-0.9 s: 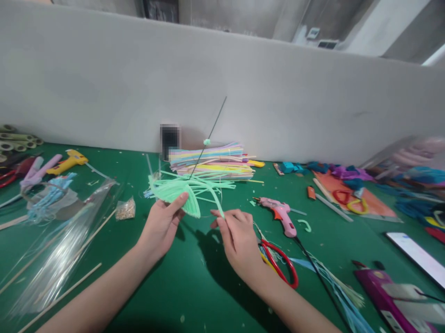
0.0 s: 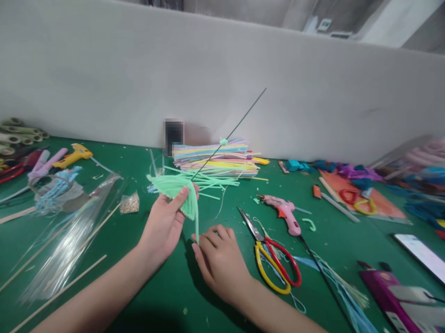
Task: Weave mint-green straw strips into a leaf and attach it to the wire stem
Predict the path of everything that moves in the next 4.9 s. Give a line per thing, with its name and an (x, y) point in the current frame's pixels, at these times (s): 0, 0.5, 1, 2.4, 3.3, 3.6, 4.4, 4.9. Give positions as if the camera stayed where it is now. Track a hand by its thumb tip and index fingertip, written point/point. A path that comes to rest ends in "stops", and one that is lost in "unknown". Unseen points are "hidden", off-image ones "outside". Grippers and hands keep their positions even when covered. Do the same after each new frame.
mint-green woven leaf on wire stem: (177, 191) (179, 193) (183, 188) (190, 229) (197, 183) (214, 199) (215, 205) (214, 208)
left hand: (190, 187)/(188, 184) (193, 189)/(190, 186) (202, 195)/(198, 189) (198, 221)/(200, 231) (206, 203)/(203, 197) (217, 215)/(214, 213) (218, 222)/(217, 232) (216, 229)/(214, 235)
right hand: (196, 245)/(193, 243) (183, 252)/(185, 249) (222, 221)/(217, 220) (211, 236)/(213, 211) (250, 203)/(277, 187) (223, 212)/(229, 217) (227, 207)/(233, 219) (226, 206)/(231, 219)

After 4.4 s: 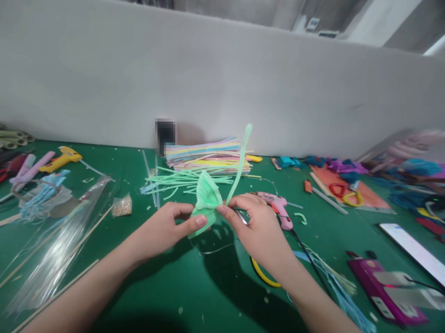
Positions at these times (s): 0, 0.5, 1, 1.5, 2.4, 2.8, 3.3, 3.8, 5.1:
mint-green woven leaf on wire stem: (207, 203) (205, 207) (200, 206) (201, 211) (199, 201) (199, 204) (190, 190) (193, 217) (204, 231)
left hand: (209, 221)/(209, 230) (208, 228)/(206, 233) (202, 207)/(191, 218) (203, 225)/(188, 223) (207, 213)/(183, 221) (207, 219)/(185, 228) (190, 204)/(164, 208) (188, 230)/(172, 227) (217, 247)/(208, 250)
right hand: (218, 206)/(224, 217) (218, 205)/(223, 218) (210, 219)/(217, 209) (214, 224)/(211, 229) (210, 213)/(209, 220) (208, 216)/(209, 228) (227, 213)/(225, 219) (215, 227)/(211, 220) (219, 222)/(224, 237)

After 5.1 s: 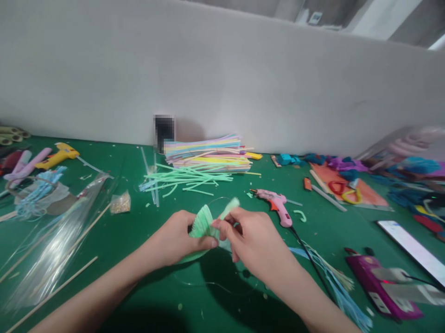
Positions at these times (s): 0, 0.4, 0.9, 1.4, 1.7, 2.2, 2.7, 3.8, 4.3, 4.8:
mint-green woven leaf on wire stem: (203, 228) (208, 237) (201, 219) (205, 231) (199, 227) (188, 201) (201, 230) (214, 188) (212, 188) (208, 189)
left hand: (217, 244)/(207, 247) (224, 252)/(207, 255) (218, 227)/(216, 226) (223, 247)/(218, 249) (217, 244)/(215, 239) (188, 190)/(196, 214) (194, 218)/(199, 209) (202, 194)/(207, 206) (200, 194)/(206, 205) (193, 191)/(190, 190)
right hand: (218, 219)/(224, 234) (227, 201)/(233, 216) (235, 206)/(230, 204) (204, 193)/(211, 196) (201, 196)/(209, 195) (185, 189)/(197, 189) (167, 221)/(178, 223) (230, 212)/(227, 205) (215, 200)/(215, 207) (210, 202)/(214, 214)

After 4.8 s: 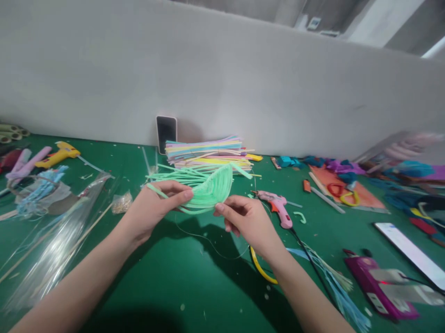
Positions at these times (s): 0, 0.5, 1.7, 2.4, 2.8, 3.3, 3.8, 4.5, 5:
mint-green woven leaf on wire stem: (212, 191) (212, 195) (219, 194) (219, 192) (215, 188) (209, 193) (192, 215) (174, 229) (170, 228)
left hand: (197, 192)/(194, 191) (198, 204)/(194, 201) (194, 195)/(190, 208) (197, 204)/(191, 211) (197, 197)/(191, 206) (177, 179)/(184, 170) (207, 225)/(207, 212) (193, 232)/(189, 227) (190, 233)/(188, 232)
right hand: (214, 203)/(217, 215) (212, 208)/(218, 217) (215, 207)/(222, 214) (215, 207)/(215, 211) (220, 208)/(226, 198) (222, 208)/(210, 200) (216, 203)/(204, 194) (212, 228)/(203, 216) (201, 245)/(193, 231)

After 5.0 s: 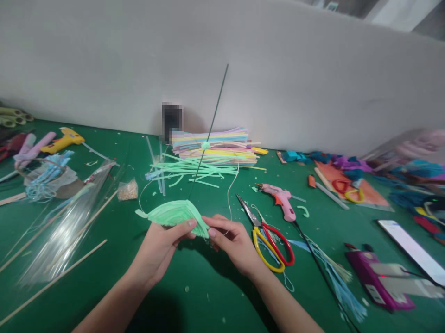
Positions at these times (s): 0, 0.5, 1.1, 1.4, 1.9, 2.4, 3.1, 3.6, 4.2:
mint-green woven leaf on wire stem: (177, 215) (171, 213) (170, 215) (170, 215) (168, 218) (168, 235) (154, 208) (171, 212) (177, 216)
left hand: (198, 220)/(195, 218) (194, 212)/(191, 211) (198, 215)/(192, 213) (203, 222)/(201, 222) (202, 217)/(198, 216) (205, 223)/(204, 222) (186, 204)/(186, 204) (196, 209)/(207, 206) (203, 217)/(214, 214)
right hand: (208, 232)/(200, 218) (203, 240)/(197, 226) (202, 235)/(204, 234) (201, 235)/(204, 233) (202, 230)/(204, 231) (206, 225)/(207, 235) (207, 227)/(200, 222) (205, 225)/(203, 218) (209, 229)/(205, 229)

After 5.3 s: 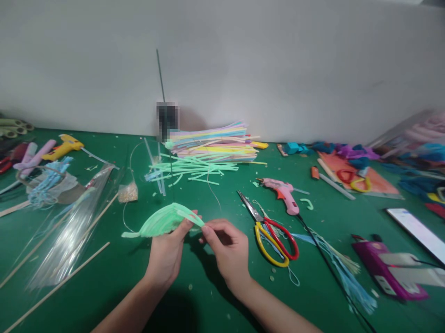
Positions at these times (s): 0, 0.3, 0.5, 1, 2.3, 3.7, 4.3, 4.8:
mint-green woven leaf on wire stem: (167, 220) (169, 222) (169, 220) (186, 202) (199, 234) (202, 246) (205, 244) (209, 250)
left hand: (194, 214)/(189, 211) (193, 215)/(189, 210) (191, 215)/(188, 211) (188, 208)/(190, 213) (194, 230)/(196, 235) (217, 229)/(212, 235) (218, 229)/(213, 233) (222, 235)/(217, 241)
right hand: (203, 226)/(202, 232) (207, 225)/(205, 230) (202, 229)/(202, 230) (208, 226)/(206, 227) (219, 211)/(214, 218) (219, 225)/(223, 229) (230, 236)/(222, 216) (232, 213)/(230, 222)

